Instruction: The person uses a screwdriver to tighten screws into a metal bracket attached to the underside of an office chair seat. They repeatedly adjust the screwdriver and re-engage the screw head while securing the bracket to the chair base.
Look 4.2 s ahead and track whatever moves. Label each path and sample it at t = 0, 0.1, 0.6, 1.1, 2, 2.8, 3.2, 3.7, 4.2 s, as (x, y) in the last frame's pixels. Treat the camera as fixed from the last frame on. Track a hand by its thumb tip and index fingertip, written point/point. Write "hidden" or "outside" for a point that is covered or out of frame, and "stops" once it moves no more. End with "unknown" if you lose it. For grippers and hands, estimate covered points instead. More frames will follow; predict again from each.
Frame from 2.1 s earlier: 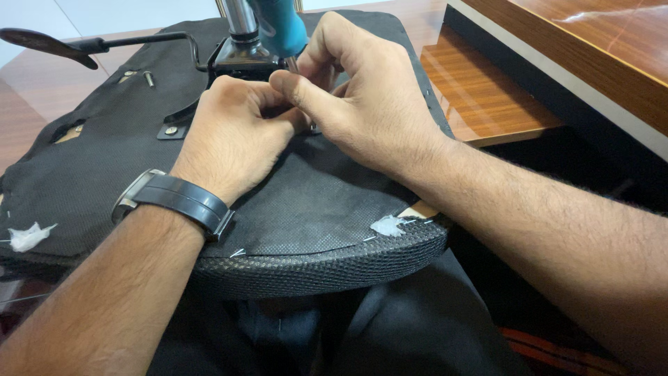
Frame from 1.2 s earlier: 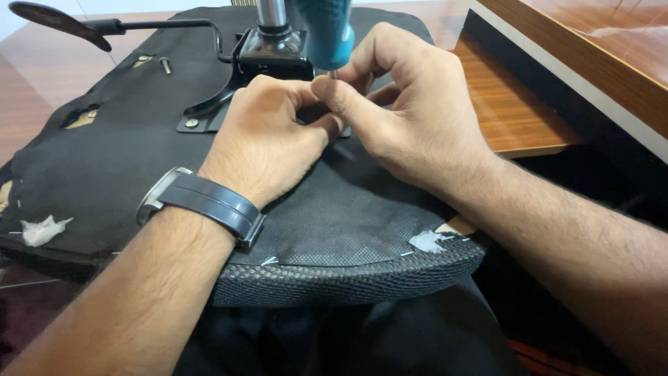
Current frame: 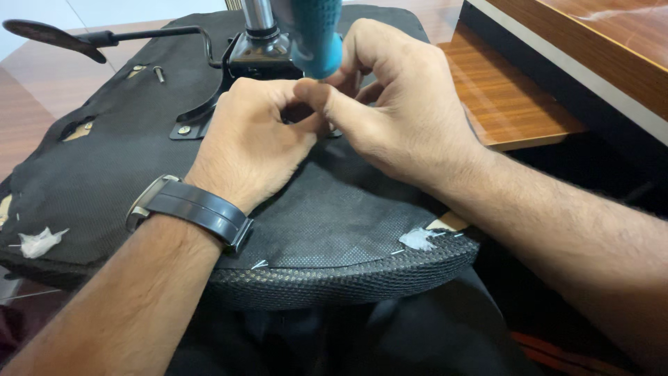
teal-handled screwdriver: (316, 55) (315, 56) (330, 51) (343, 57) (302, 53) (267, 39) (281, 5) outside (336, 5)
left hand: (329, 120)/(325, 111) (329, 117)/(328, 110) (323, 116)/(324, 105) (324, 117)/(328, 119) (307, 120)/(313, 110) (309, 108)/(313, 113) (319, 96)/(315, 109) (331, 129)/(327, 105) (333, 127)/(335, 100)
right hand: (308, 86)/(337, 91) (308, 88)/(340, 91) (306, 84)/(326, 76) (307, 92)/(323, 88) (286, 93)/(289, 88) (294, 82)/(316, 80) (310, 57)/(300, 42) (345, 53)/(327, 52) (334, 64)/(333, 61)

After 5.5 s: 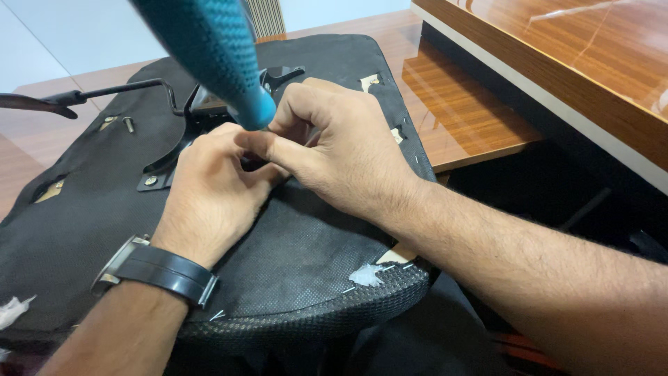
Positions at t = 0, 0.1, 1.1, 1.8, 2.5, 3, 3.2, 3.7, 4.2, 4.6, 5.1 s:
teal-handled screwdriver: (248, 102) (245, 105) (280, 96) (308, 58) (283, 51) (278, 54) (272, 56) (261, 66) (253, 67) (242, 79) (240, 80)
left hand: (286, 166)/(274, 148) (281, 169)/(277, 150) (285, 165)/(284, 150) (293, 154)/(291, 148) (267, 170)/(283, 145) (271, 168)/(287, 147) (286, 162)/(288, 145) (281, 160)/(286, 160) (275, 156)/(280, 166) (276, 153)/(287, 157) (275, 159)/(282, 154)
right hand: (247, 143)/(284, 144) (244, 143)/(280, 145) (250, 130)/(273, 146) (275, 104)/(290, 138) (282, 102)/(276, 93) (277, 105)/(275, 100) (270, 110)/(282, 108) (263, 116)/(268, 107) (261, 117)/(265, 110) (266, 127)/(259, 114) (257, 130)/(258, 115)

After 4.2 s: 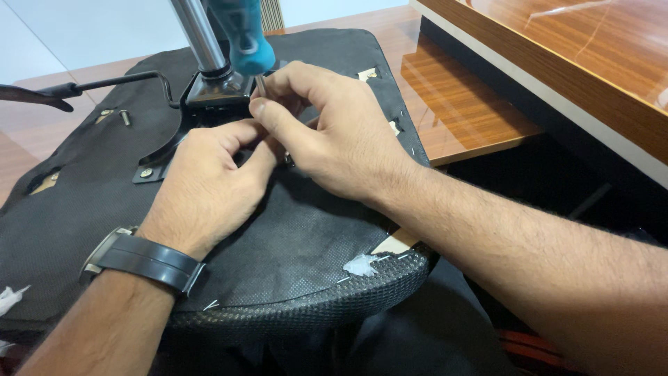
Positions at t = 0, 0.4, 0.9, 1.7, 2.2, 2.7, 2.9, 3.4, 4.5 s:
teal-handled screwdriver: (252, 56) (240, 68) (238, 70) (269, 48) (269, 45) (259, 50) (258, 51) (271, 56) (269, 57)
left hand: (275, 148)/(280, 158) (275, 144)/(286, 149) (274, 151)/(282, 146) (267, 153)/(279, 144) (269, 143)/(286, 134) (274, 145)/(288, 138) (267, 138)/(282, 128) (276, 148)/(285, 137) (278, 149)/(287, 142)
right hand: (260, 108)/(264, 101) (265, 117)/(258, 104) (256, 121)/(257, 106) (265, 104)/(281, 102) (272, 94)/(275, 100) (271, 93)/(258, 87) (263, 95)/(263, 88) (264, 97)/(253, 87) (271, 97)/(257, 88)

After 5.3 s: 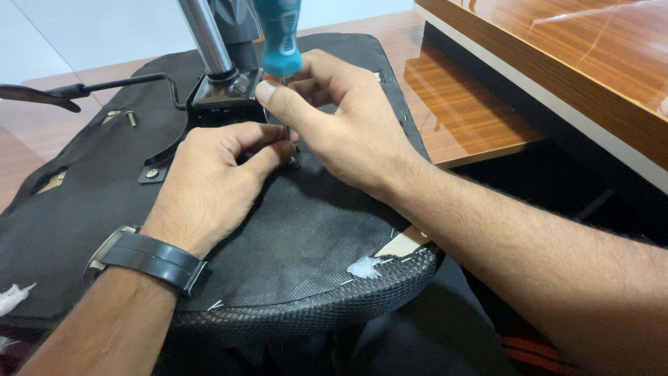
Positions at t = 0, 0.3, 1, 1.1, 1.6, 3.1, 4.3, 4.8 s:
teal-handled screwdriver: (281, 60) (275, 57) (274, 57) (270, 58) (280, 67) (270, 60) (280, 124) (267, 128)
left hand: (286, 151)/(291, 144) (280, 150)/(290, 144) (278, 143)/(291, 141) (277, 143)/(290, 142) (291, 154)/(289, 144) (284, 152)/(292, 141) (210, 115)/(137, 53) (265, 144)/(264, 138)
right hand: (270, 99)/(273, 88) (282, 95)/(266, 95) (278, 94)/(266, 93) (274, 100)/(269, 96) (269, 105)/(283, 110) (269, 99)/(273, 102) (260, 150)/(258, 133) (256, 154)/(272, 158)

